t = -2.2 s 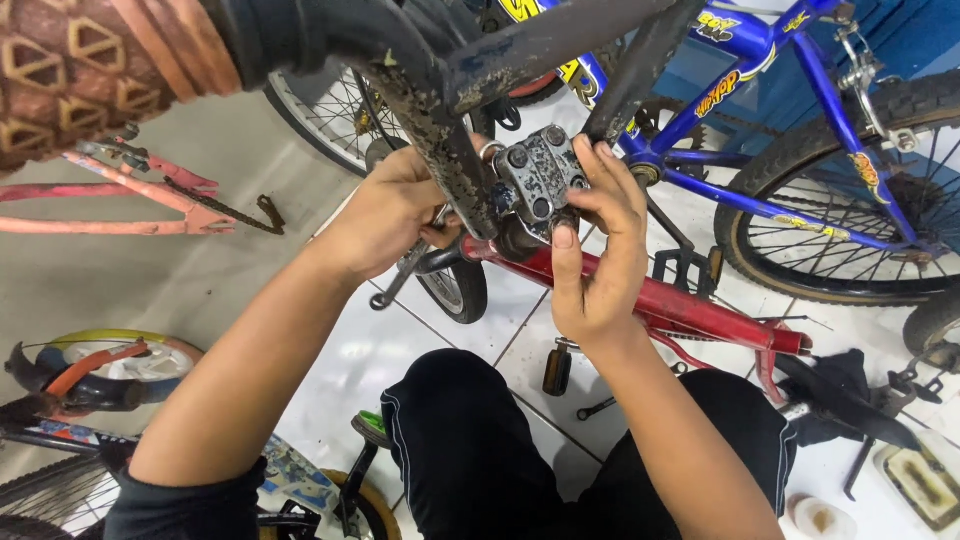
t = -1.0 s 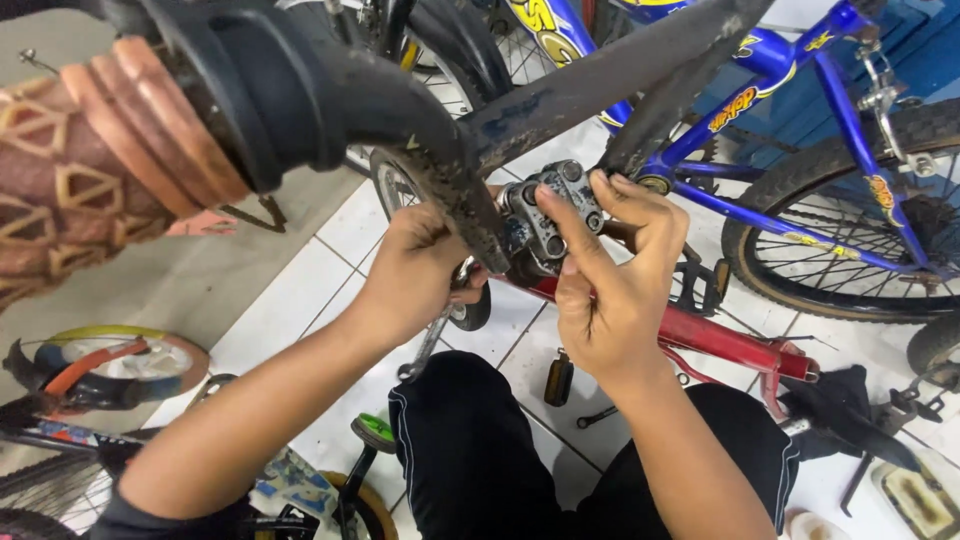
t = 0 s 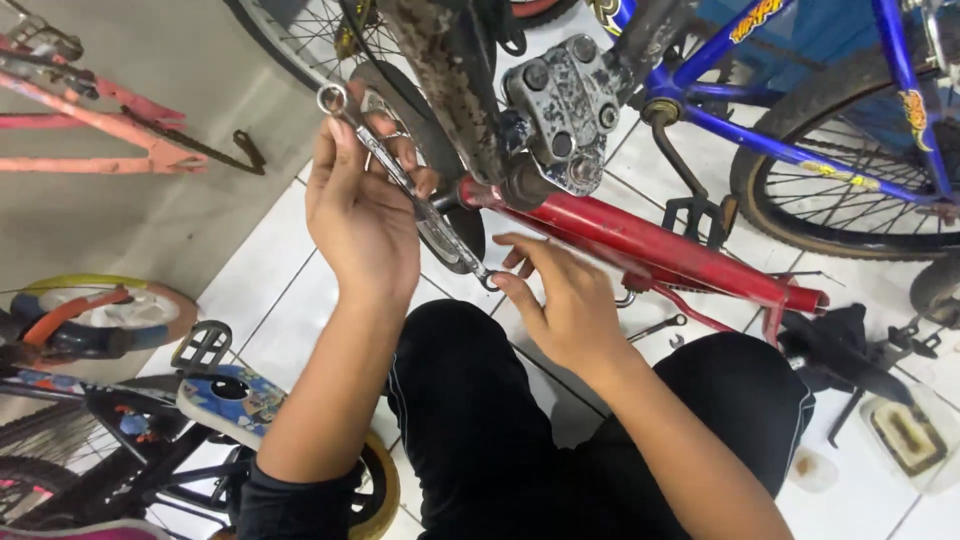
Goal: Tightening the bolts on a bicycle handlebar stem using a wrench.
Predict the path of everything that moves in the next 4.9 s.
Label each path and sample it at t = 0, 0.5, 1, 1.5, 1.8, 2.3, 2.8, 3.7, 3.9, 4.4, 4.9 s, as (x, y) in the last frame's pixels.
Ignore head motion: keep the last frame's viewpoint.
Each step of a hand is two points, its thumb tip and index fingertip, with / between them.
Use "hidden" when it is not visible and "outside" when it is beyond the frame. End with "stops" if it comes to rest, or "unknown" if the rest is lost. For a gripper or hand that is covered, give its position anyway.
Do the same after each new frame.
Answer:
silver double-ended ring wrench: (408, 187) (514, 277) (447, 236) (388, 260) (378, 284) (437, 340) (368, 259) hidden hidden (408, 142) (397, 229)
left hand: (344, 124)/(363, 94) (444, 269)/(366, 244) (458, 233)/(483, 222) (485, 178)/(473, 222) (490, 191)/(493, 224) (500, 213)/(531, 227) (422, 171)/(444, 151) (402, 86)/(382, 85) (398, 94)/(394, 94) (397, 123)/(414, 149) (487, 127)/(495, 122)
right hand: (502, 277)/(497, 247) (541, 265)/(527, 309) (572, 229)/(565, 232) (572, 157)/(549, 109) (574, 163)/(559, 149) (552, 190)/(547, 130) (561, 164)/(550, 126) (568, 149)/(549, 52) (522, 167)/(553, 55) (509, 164)/(549, 60) (532, 150)/(550, 62)

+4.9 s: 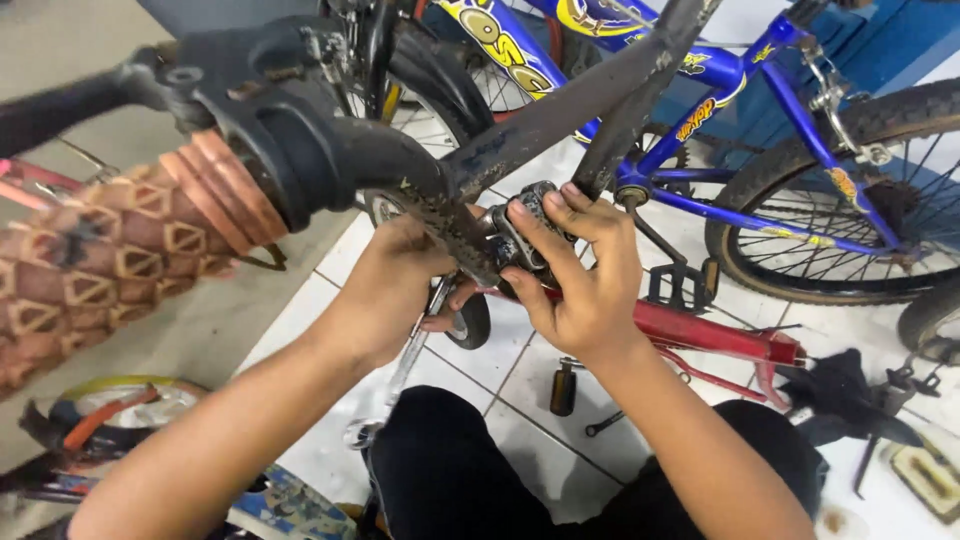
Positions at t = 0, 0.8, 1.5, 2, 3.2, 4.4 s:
silver double-ended ring wrench: (417, 339) (449, 313) hidden hidden (496, 303) (507, 300)
left hand: (481, 255)/(486, 253) (490, 248)/(486, 244) (498, 241)/(493, 218) (487, 258)/(482, 227) (493, 220)/(501, 230) (490, 215)/(497, 225)

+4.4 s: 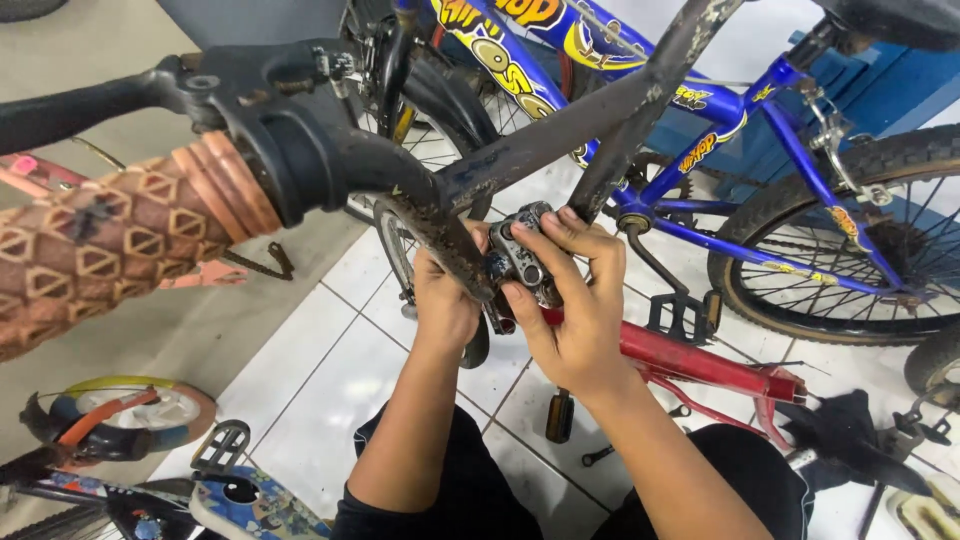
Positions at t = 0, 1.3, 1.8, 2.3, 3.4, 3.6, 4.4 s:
left hand: (484, 228)/(491, 238) (479, 232)/(490, 214) (488, 232)/(496, 254) (479, 221)/(497, 222) (498, 217)/(499, 212) (485, 231)/(490, 221) (495, 211)/(500, 202)
right hand: (507, 281)/(518, 230) (508, 281)/(522, 230) (514, 297)/(543, 219) (524, 323)/(511, 228) (510, 301)/(520, 233) (512, 296)/(521, 233) (517, 293)/(517, 235)

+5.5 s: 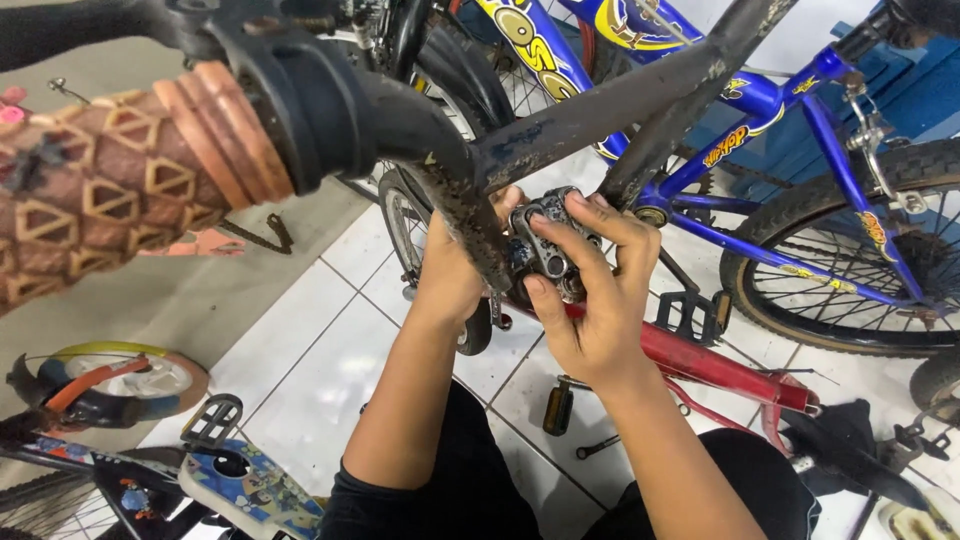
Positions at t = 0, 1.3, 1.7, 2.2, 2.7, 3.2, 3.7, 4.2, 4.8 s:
silver double-ended ring wrench: (498, 310) (399, 339) (434, 365) (373, 275) (453, 283) (471, 289) (471, 285) (465, 287) (448, 306)
left hand: (503, 198)/(498, 208) (493, 384)/(458, 365) (515, 380)/(502, 381) (346, 211)/(397, 225) (482, 239)/(498, 233) (535, 261)/(524, 286) (535, 269)/(532, 270) (525, 276)/(527, 277) (503, 287)/(507, 311)
right hand: (535, 276)/(539, 222) (506, 374)/(497, 327) (529, 356)/(517, 355) (628, 268)/(598, 245) (597, 272)/(576, 242) (599, 282)/(577, 247) (594, 291)/(588, 248) (587, 296)/(581, 247) (612, 291)/(595, 257)

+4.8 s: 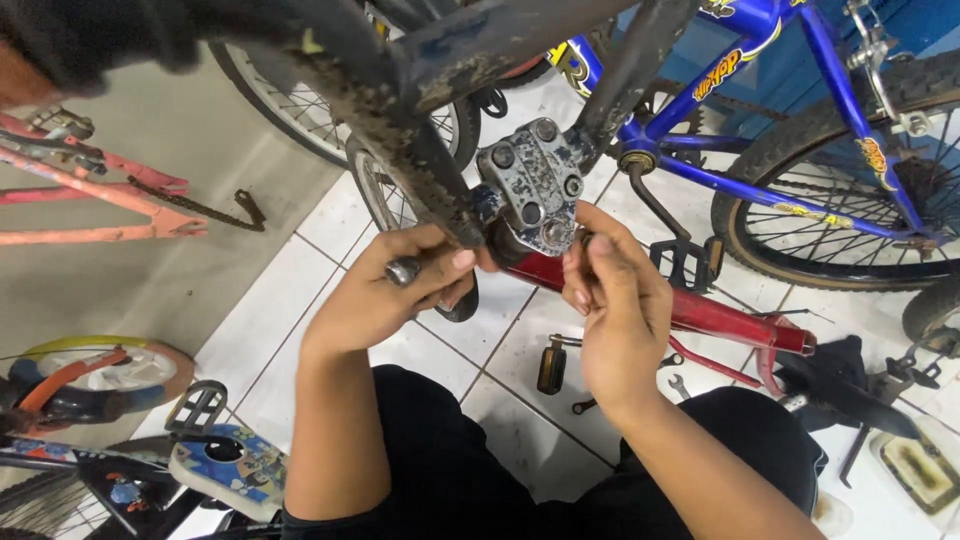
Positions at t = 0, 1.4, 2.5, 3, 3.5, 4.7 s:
silver double-ended ring wrench: (415, 276) (389, 328) (361, 307) (397, 244) (409, 206) (414, 199)
left hand: (475, 250)/(483, 277) (487, 315)/(478, 293) (435, 291)/(424, 258) (449, 204)/(443, 183) (471, 188)/(475, 178) (467, 175)/(456, 154)
right hand: (597, 246)/(577, 209) (548, 302)/(547, 318) (540, 290)/(535, 277) (538, 239)/(535, 192) (494, 239)/(523, 155) (505, 226)/(522, 158)

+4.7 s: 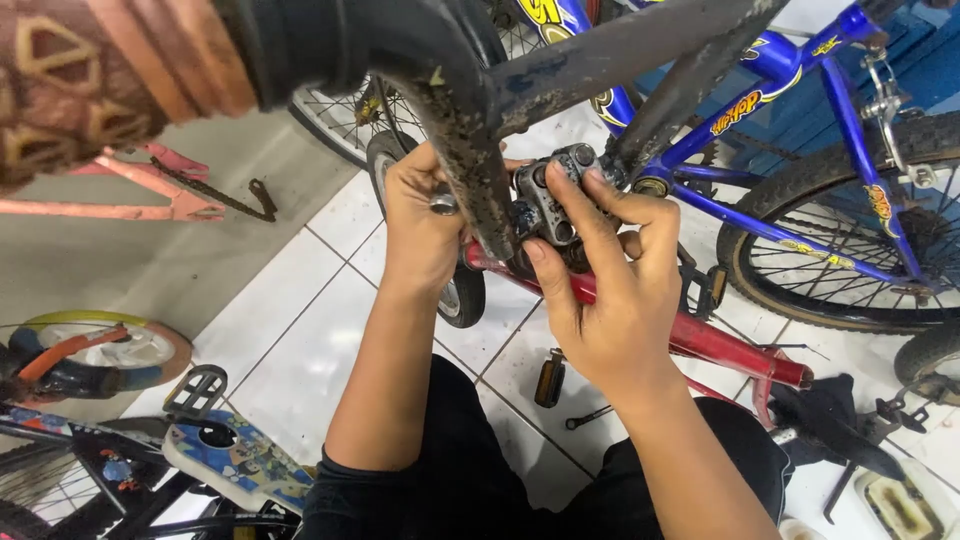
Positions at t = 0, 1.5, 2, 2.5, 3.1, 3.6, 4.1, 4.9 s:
silver double-ended ring wrench: (447, 206) (418, 258) (426, 269) (438, 266) (441, 278) (413, 274) (465, 361) (628, 419)
left hand: (500, 188)/(493, 167) (452, 217)/(465, 185) (459, 220)/(463, 200) (464, 214)/(463, 191) (465, 225)/(469, 202) (429, 226)/(448, 216) (509, 359)/(532, 355) (686, 397)/(678, 410)
right hand: (539, 241)/(562, 178) (537, 241)/(562, 178) (539, 243)/(561, 175) (540, 240)/(557, 178) (542, 242)/(562, 180) (538, 249)/(592, 172) (576, 284)/(587, 266) (664, 443)/(663, 434)

